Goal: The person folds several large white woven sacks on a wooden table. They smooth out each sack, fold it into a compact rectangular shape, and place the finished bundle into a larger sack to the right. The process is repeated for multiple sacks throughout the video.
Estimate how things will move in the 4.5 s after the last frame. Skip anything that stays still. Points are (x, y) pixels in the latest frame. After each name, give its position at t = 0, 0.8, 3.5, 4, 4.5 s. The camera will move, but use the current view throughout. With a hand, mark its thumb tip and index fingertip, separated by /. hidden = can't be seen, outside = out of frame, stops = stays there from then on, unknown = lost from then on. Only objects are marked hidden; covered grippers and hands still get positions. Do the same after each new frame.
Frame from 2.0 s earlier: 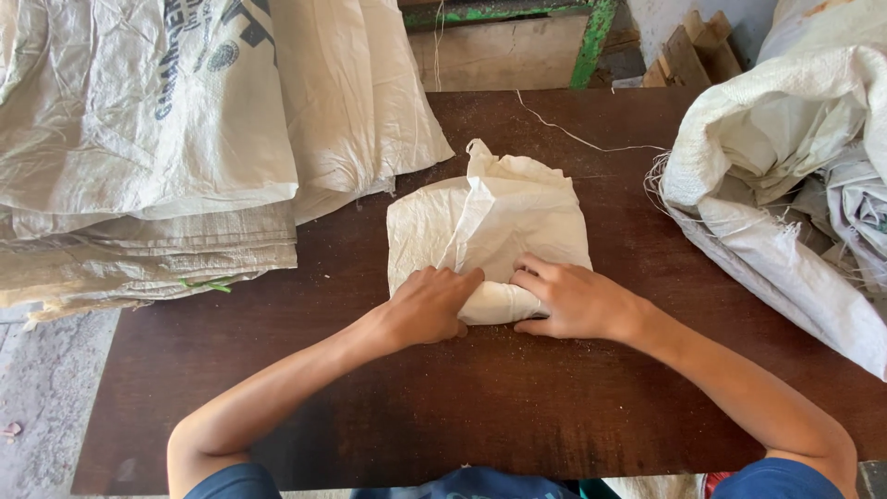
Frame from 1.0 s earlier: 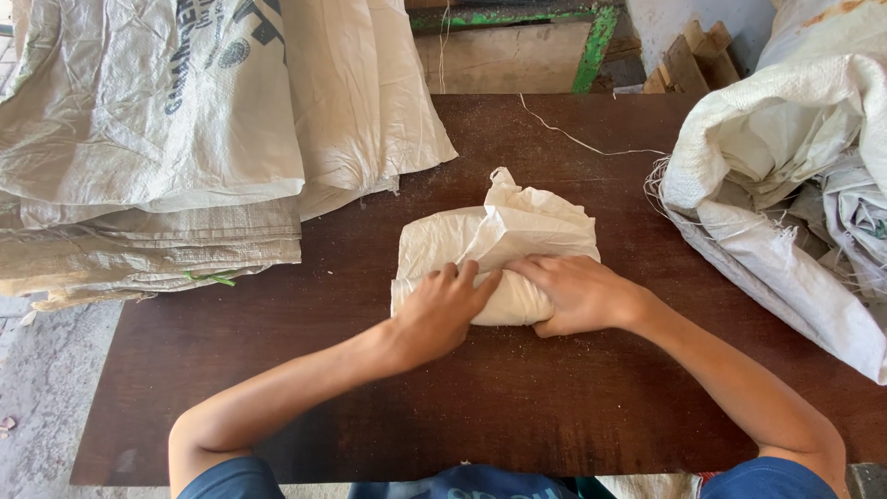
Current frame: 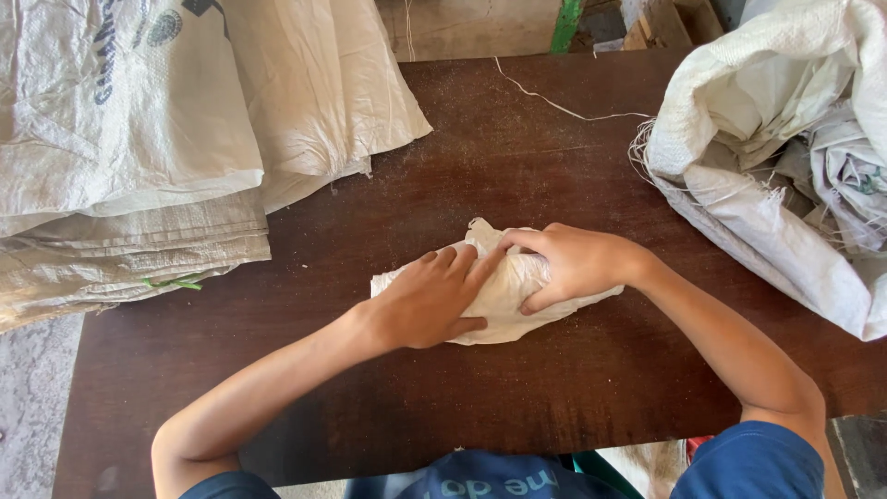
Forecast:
plain white woven sack: (502, 286) (486, 274) hidden hidden hidden
large open white sack of bundles: (779, 152) (779, 152) (885, 206) outside (738, 128)
left hand: (487, 330)/(496, 244) (460, 327)/(465, 234) (724, 130)/(799, 59) (689, 167)/(776, 87) (672, 136)/(738, 61)
right hand: (530, 319)/(502, 263) (512, 313)/(481, 230) unknown

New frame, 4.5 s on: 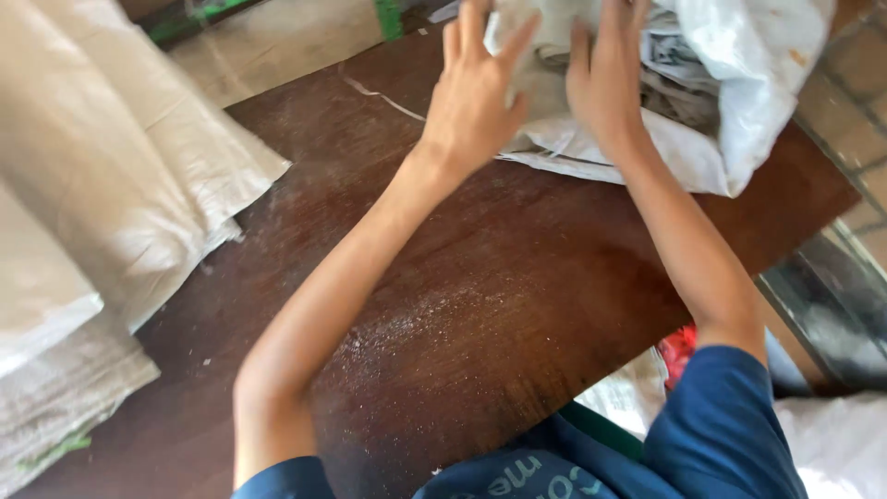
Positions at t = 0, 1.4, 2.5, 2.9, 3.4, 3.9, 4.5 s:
white woven sack with dark print: (35, 277) outside (65, 274) (175, 252) (234, 234) (197, 237) (259, 229)
left hand: (495, 94)/(515, 3) outside (205, 264)/(183, 252) (257, 319)/(231, 300) (131, 251)/(33, 212) (29, 169)/outside (104, 211)/(89, 204)

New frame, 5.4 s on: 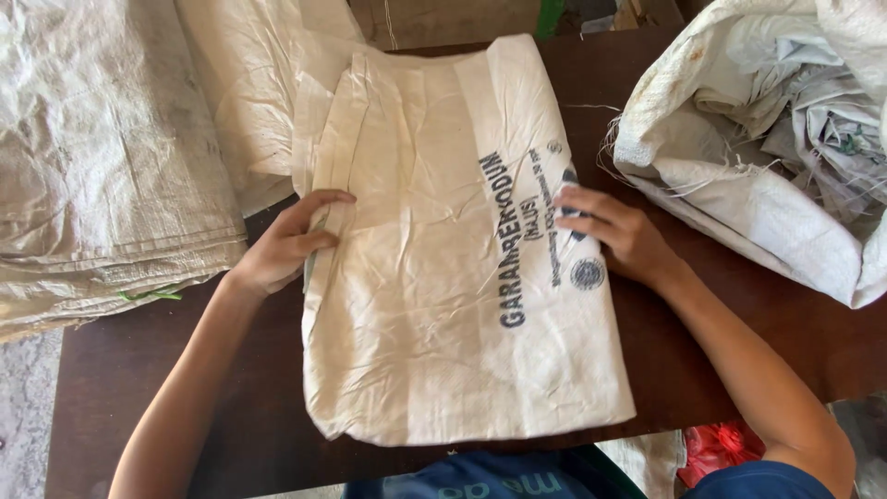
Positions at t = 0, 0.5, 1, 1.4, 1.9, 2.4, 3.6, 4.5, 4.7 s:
white woven sack with dark print: (450, 249) (460, 247) (449, 173) (456, 181) (460, 219) (449, 249) (457, 208) (451, 219) (460, 216)
left hand: (333, 242)/(351, 201) (280, 265)/(350, 237) (329, 233)/(330, 230) (324, 229)/(338, 208) (348, 252)/(328, 193) (318, 232)/(322, 171) (400, 307)/(426, 283) (431, 320)/(442, 274) (435, 314)/(437, 270)
right hand: (573, 234)/(562, 217) (568, 256)/(551, 225) (577, 205)/(576, 199) (572, 218)/(578, 193) (594, 255)/(570, 244) (554, 275)/(532, 272) (523, 299)/(511, 281) (504, 322)/(501, 285) (510, 317)/(498, 280)

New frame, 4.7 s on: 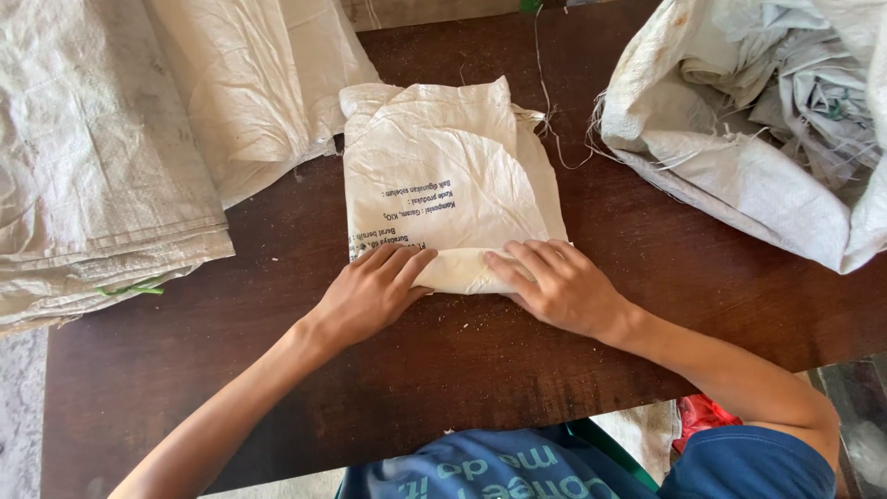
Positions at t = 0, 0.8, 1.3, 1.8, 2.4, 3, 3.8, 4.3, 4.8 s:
white woven sack with dark print: (450, 191) (454, 218) (457, 216) (458, 224) (456, 231) (456, 240) (453, 246) (453, 269) (452, 268)
left hand: (427, 293)/(428, 248) (435, 310)/(425, 255) (433, 316)/(432, 252) (414, 293)/(443, 255) (441, 315)/(436, 256) (447, 311)/(431, 267) (443, 309)/(446, 256) (442, 322)/(435, 268) (452, 335)/(440, 260)
right hand: (504, 294)/(491, 256) (497, 306)/(490, 266) (499, 298)/(488, 264) (500, 306)/(503, 282) (509, 285)/(499, 260) (496, 315)/(492, 279) (498, 295)/(493, 257) (488, 330)/(490, 271) (497, 301)/(497, 261)

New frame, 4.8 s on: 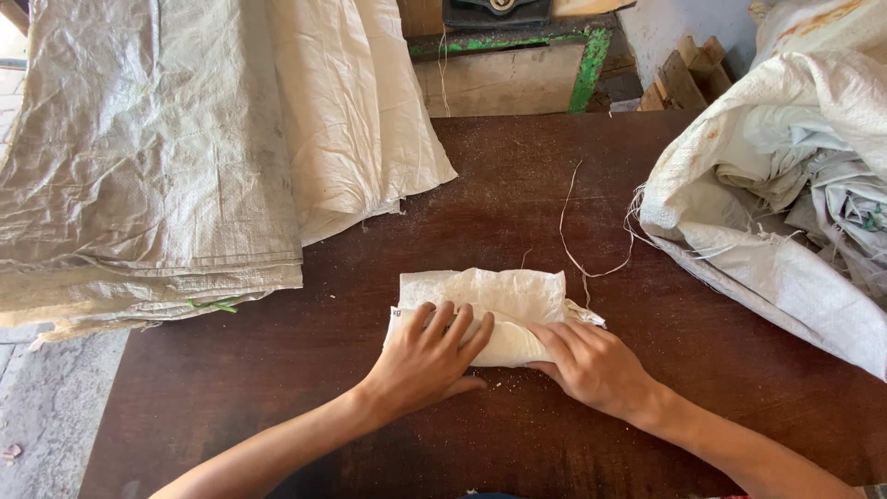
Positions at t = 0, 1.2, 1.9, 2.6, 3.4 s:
white woven sack with dark print: (492, 322) (496, 358) (495, 339) (487, 334) (530, 333)
left hand: (486, 386)/(484, 312) (483, 399)/(485, 323) (458, 370)/(484, 306) (441, 369)/(483, 303) (469, 318)/(521, 292)
right hand: (531, 359)/(535, 320) (522, 409)/(526, 333) (524, 380)/(527, 317) (547, 328)/(529, 306) (568, 379)/(564, 302)

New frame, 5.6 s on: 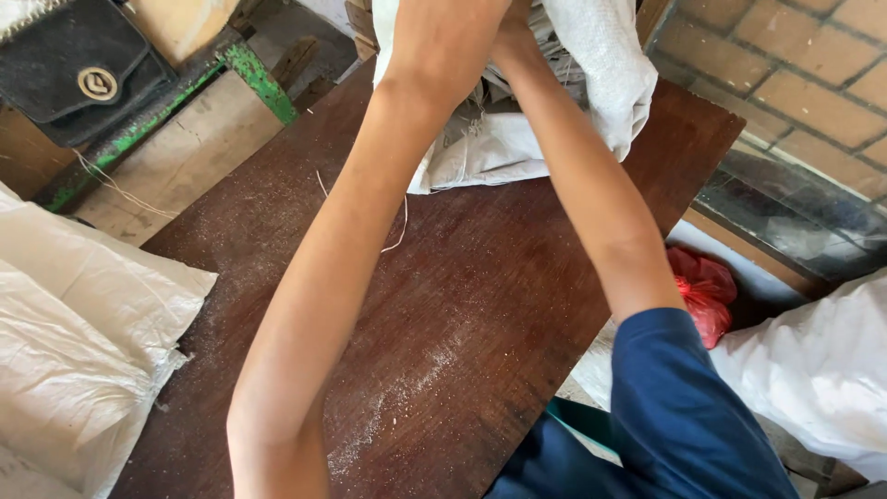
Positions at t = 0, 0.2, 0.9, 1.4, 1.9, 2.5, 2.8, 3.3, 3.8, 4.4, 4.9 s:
stack of worn woven sacks with green tie: outside outside outside outside outside outside outside outside outside (29, 395) (49, 402)
right hand: (465, 35)/(477, 15) (461, 57)/(484, 27) (242, 393)/(215, 371) outside/(23, 494) outside outside outside outside outside (155, 199)/(128, 175) (227, 182)/(198, 159)

